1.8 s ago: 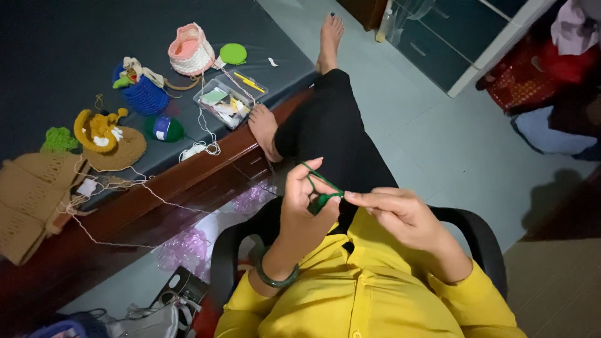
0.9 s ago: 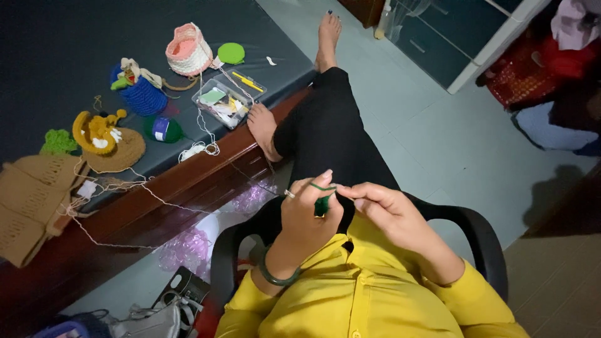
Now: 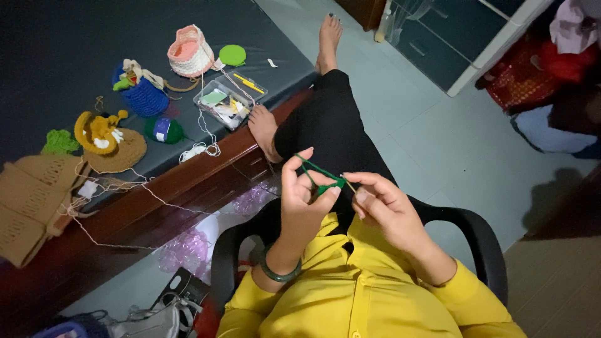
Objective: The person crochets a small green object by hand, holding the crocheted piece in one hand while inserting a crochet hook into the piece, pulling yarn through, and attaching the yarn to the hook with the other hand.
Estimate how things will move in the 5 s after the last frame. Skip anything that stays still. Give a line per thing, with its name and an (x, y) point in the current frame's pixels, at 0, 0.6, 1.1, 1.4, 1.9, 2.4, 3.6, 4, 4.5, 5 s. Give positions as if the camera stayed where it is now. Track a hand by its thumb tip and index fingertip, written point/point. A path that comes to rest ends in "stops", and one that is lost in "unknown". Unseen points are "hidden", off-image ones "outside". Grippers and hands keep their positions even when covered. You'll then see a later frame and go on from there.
small green crocheted piece: (328, 189) (326, 187) (326, 188) (327, 189) (319, 188) (346, 203) (342, 203) (333, 188) (328, 185) (336, 192)
yellow-handled crochet hook: (356, 192) (360, 191) (362, 194) (362, 195) (363, 196) (374, 171) (382, 145) (365, 172) (354, 204) (361, 198)
left hand: (335, 190)/(310, 153) (330, 189)/(311, 152) (329, 192)/(310, 152) (331, 192)/(312, 151) (323, 189)/(302, 149) (350, 207)/(339, 162) (345, 207)/(342, 171) (341, 193)/(341, 170) (335, 186)/(324, 162) (334, 188)/(324, 163)
right hand: (360, 200)/(347, 177) (364, 196)/(361, 174) (369, 198)/(360, 175) (370, 199)/(359, 176) (371, 201)/(359, 179) (354, 178)/(356, 180) (363, 141)/(365, 147) (371, 162)/(361, 151) (358, 203)/(341, 176) (366, 196)/(350, 173)

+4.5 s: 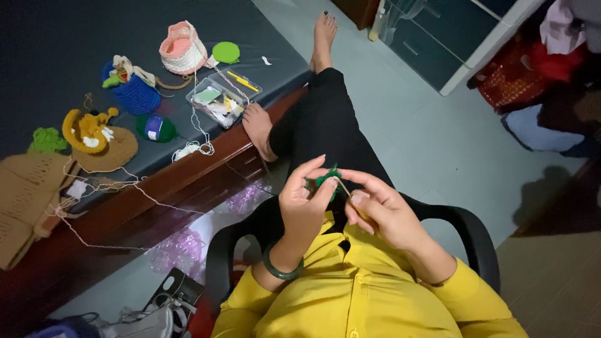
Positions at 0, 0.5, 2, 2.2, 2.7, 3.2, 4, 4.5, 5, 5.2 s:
small green crocheted piece: (327, 180) (335, 187) (355, 197) (355, 198) (352, 203) (352, 205) (351, 207) (352, 208) (352, 210) (346, 197)
yellow-handled crochet hook: (353, 200) (360, 194) (387, 117) (382, 117) (382, 118) (380, 119) (378, 122) (376, 122) (376, 123) (374, 127)
left hand: (334, 182)/(322, 157) (333, 184)/(322, 159) (351, 201)/(348, 174) (349, 201)/(350, 174) (350, 206)/(356, 181) (348, 208)/(358, 182) (349, 211)/(358, 183) (351, 213)/(361, 183) (351, 213)/(363, 184) (345, 201)/(353, 176)
right hand: (357, 199)/(340, 172) (365, 192)/(348, 168) (373, 112)/(369, 115) (370, 112)/(366, 114) (370, 114)/(367, 119) (367, 117)/(365, 121) (366, 119)/(364, 123) (365, 119)/(364, 121) (365, 120)/(362, 122) (364, 126)/(369, 116)

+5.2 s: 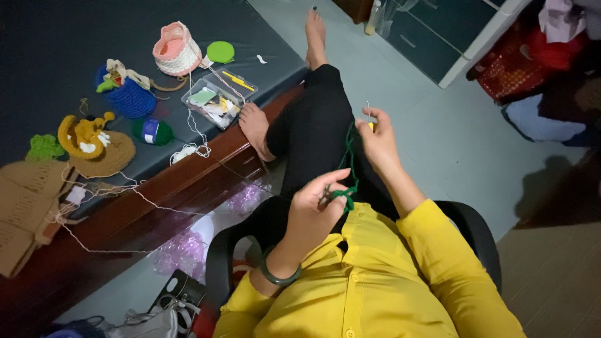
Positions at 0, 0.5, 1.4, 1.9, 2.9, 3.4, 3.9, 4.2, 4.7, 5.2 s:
small green crocheted piece: (343, 197) (336, 191) (333, 188) (329, 192) (334, 199) (335, 193) (336, 195) (335, 197) (336, 193) (332, 187)
yellow-handled crochet hook: (371, 125) (384, 187) (354, 203) (355, 202) (358, 201) (361, 198) (367, 194) (371, 191) (375, 191) (369, 198)
left hand: (342, 202)/(349, 175) (341, 191)/(345, 171) (338, 186)/(337, 170) (340, 187)/(339, 171) (340, 188)/(348, 190) (346, 189)/(346, 167) (346, 195)/(345, 171) (345, 197)/(345, 173) (348, 196)/(353, 178) (338, 188)/(344, 177)
right hand: (361, 124)/(365, 114) (370, 186)/(368, 171) (361, 208)/(346, 179) (361, 203)/(345, 178) (364, 202)/(351, 184) (366, 201)/(354, 176) (373, 196)/(363, 174) (378, 192)/(368, 171) (377, 194)/(367, 171) (378, 204)/(363, 170)

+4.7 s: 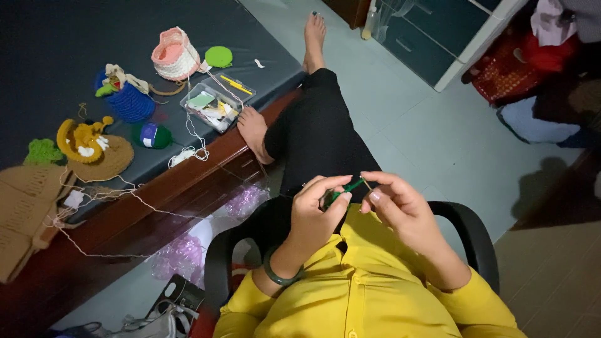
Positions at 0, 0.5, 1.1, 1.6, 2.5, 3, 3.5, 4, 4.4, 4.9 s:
small green crocheted piece: (335, 195) (331, 190) (336, 194) (355, 196) (369, 209) (375, 207) (343, 199) (343, 200) (343, 199) (352, 203)
yellow-handled crochet hook: (373, 192) (367, 200) (366, 201) (389, 195) (381, 199) (384, 197) (362, 199) (360, 199) stops
left hand: (347, 198)/(351, 180) (337, 190)/(342, 179) (345, 193)/(350, 183) (360, 199)/(364, 183) (323, 179)/(309, 166) (349, 217)/(340, 219) (367, 210)/(357, 177) (345, 205)/(332, 157) (352, 208)/(326, 150) (346, 192)/(348, 160)
right hand: (375, 196)/(365, 173) (376, 205)/(361, 173) (373, 205)/(356, 181) (369, 201)/(370, 183) (363, 209)/(359, 195) (376, 205)/(368, 188) (362, 210)/(355, 186) (367, 205)/(357, 182) (367, 206)/(357, 187) (368, 204)/(358, 187)

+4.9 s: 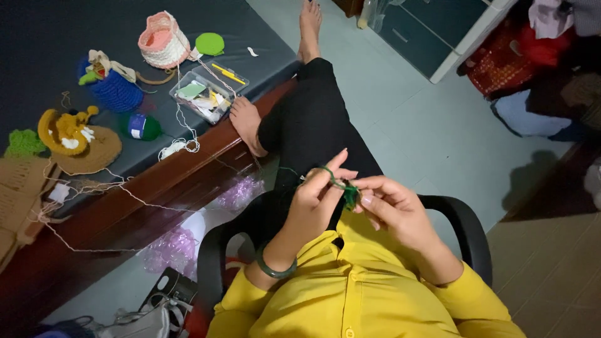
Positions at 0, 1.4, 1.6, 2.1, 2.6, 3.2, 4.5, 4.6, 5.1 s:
small green crocheted piece: (350, 196) (352, 228) (351, 224) (353, 191) (348, 192) (339, 196) (323, 197) stops
yellow-handled crochet hook: (361, 197) (364, 212) (364, 208) (367, 194) (358, 193) (356, 198) (361, 200) stops
left hand: (344, 185)/(347, 153) (318, 168)/(323, 173) (336, 192)/(326, 194) (345, 186)/(356, 179) (351, 192)/(351, 174) (343, 192)/(343, 173) (343, 198)/(343, 188) stops
right hand: (366, 198)/(356, 181) (358, 220)/(361, 223) (358, 214)/(359, 218) (359, 199)/(356, 190) (363, 197)/(356, 178) (361, 199)/(352, 182) (369, 204)/(350, 194) stops

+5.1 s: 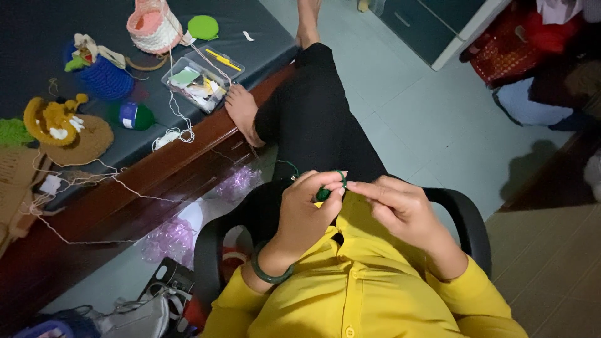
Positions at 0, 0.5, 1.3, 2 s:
left hand: (341, 190)/(345, 180) (340, 188)/(345, 177) (350, 192)/(349, 168) (350, 192)/(351, 168)

